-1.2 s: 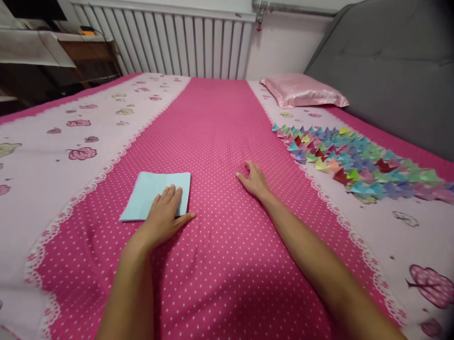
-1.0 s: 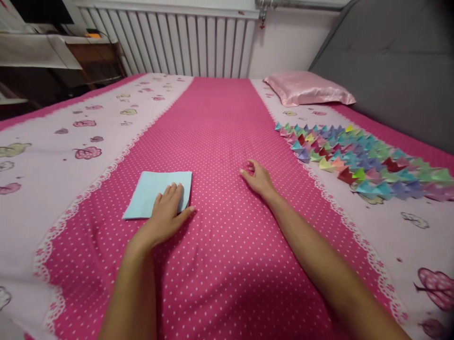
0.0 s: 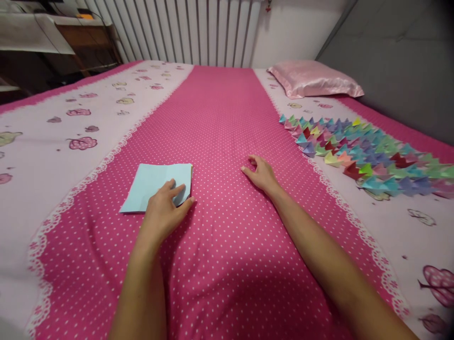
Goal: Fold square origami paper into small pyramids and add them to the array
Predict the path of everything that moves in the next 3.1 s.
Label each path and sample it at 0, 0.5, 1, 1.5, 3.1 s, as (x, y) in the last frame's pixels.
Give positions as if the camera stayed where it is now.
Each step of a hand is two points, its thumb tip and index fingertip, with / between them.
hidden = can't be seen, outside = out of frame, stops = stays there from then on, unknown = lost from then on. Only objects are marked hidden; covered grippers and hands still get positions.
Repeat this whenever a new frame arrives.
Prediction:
light blue origami paper sheet: (157, 186) (158, 186) (157, 186) (189, 167) (245, 179)
left hand: (192, 198)/(183, 187) (189, 195)/(183, 186) (183, 195)/(184, 190) (205, 188)/(207, 188) (248, 199)/(246, 176)

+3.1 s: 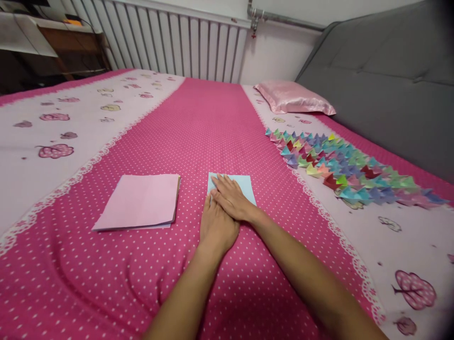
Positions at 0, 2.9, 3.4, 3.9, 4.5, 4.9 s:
light blue origami paper sheet: (233, 192) (225, 193) (225, 193) (225, 193) (225, 193) (239, 175)
right hand: (212, 192)/(212, 178) (224, 184)/(231, 171) (222, 181)/(230, 169) (227, 176)/(233, 164) (240, 177)/(244, 164) (255, 159)/(259, 154)

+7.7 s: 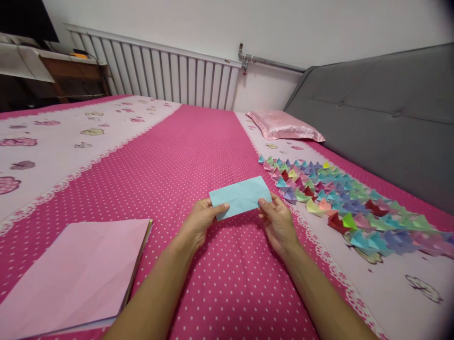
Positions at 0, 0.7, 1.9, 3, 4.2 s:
light blue origami paper sheet: (240, 196) (257, 205) (236, 211) (231, 216) (245, 206)
left hand: (233, 204)/(232, 201) (249, 211)/(252, 212) (240, 224)/(239, 203) (238, 238)/(217, 208) (229, 210)/(235, 208)
right hand: (259, 200)/(263, 191) (254, 202)/(247, 196) (236, 222)/(236, 196) (234, 233)/(242, 208) (254, 209)/(252, 205)

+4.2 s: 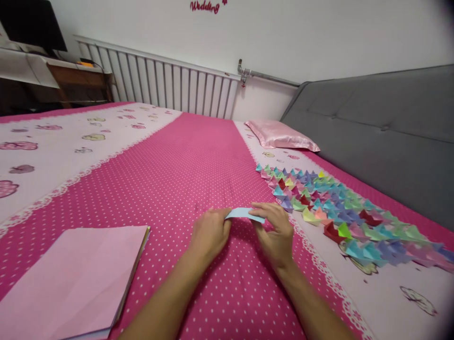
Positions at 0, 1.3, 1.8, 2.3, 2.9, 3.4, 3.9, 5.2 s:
light blue origami paper sheet: (243, 214) (241, 211) (245, 219) (248, 222) (252, 220) (252, 224) (252, 235) (247, 213)
left hand: (227, 218)/(233, 216) (241, 208)/(246, 209) (250, 230)/(248, 230) (249, 233)/(243, 243) (250, 225)/(249, 239) (243, 221)/(242, 238) (242, 227)/(231, 240) (237, 223)/(242, 205)
right hand: (252, 217)/(250, 214) (246, 216)/(249, 206) (256, 211)/(260, 204) (240, 225)/(242, 218) (256, 209)/(253, 215) (254, 211)/(253, 205) (248, 217)/(247, 221) (251, 213)/(252, 202)

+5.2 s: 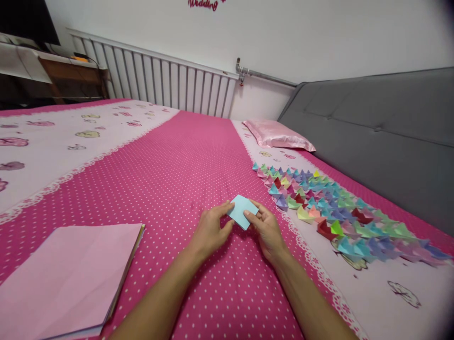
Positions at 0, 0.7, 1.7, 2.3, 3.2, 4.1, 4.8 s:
light blue origami paper sheet: (242, 212) (234, 211) (222, 198) (225, 203) (224, 196) (250, 230) (231, 208)
left hand: (232, 221)/(237, 204) (225, 209)/(233, 210) (219, 199)/(227, 198) (235, 212)/(234, 210) (231, 208)/(230, 208) (234, 209)/(246, 210) (221, 218)/(232, 198)
right hand: (245, 211)/(247, 200) (246, 210)/(244, 193) (238, 219)/(233, 214) (238, 217)/(249, 213) (249, 208)/(250, 202) (246, 214)/(244, 202) (244, 223)/(233, 215)

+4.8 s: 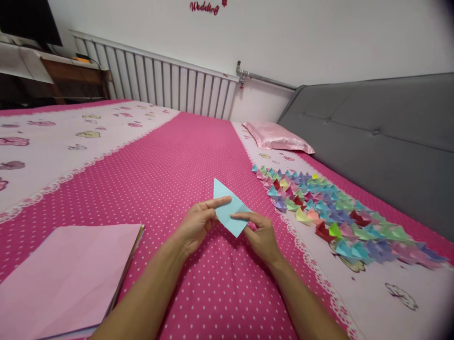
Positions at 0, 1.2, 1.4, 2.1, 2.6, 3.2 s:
light blue origami paper sheet: (231, 209) (233, 201) (234, 204) (234, 199) (231, 203) (242, 224)
left hand: (220, 219)/(232, 199) (238, 215)/(231, 197) (239, 217)/(240, 217) (234, 212)/(230, 217) (225, 201)/(224, 207) (237, 213)/(234, 221)
right hand: (243, 224)/(232, 216) (253, 208)/(261, 203) (251, 210)/(258, 200) (251, 211)/(248, 215) (253, 217)/(247, 215) (254, 211)/(251, 204)

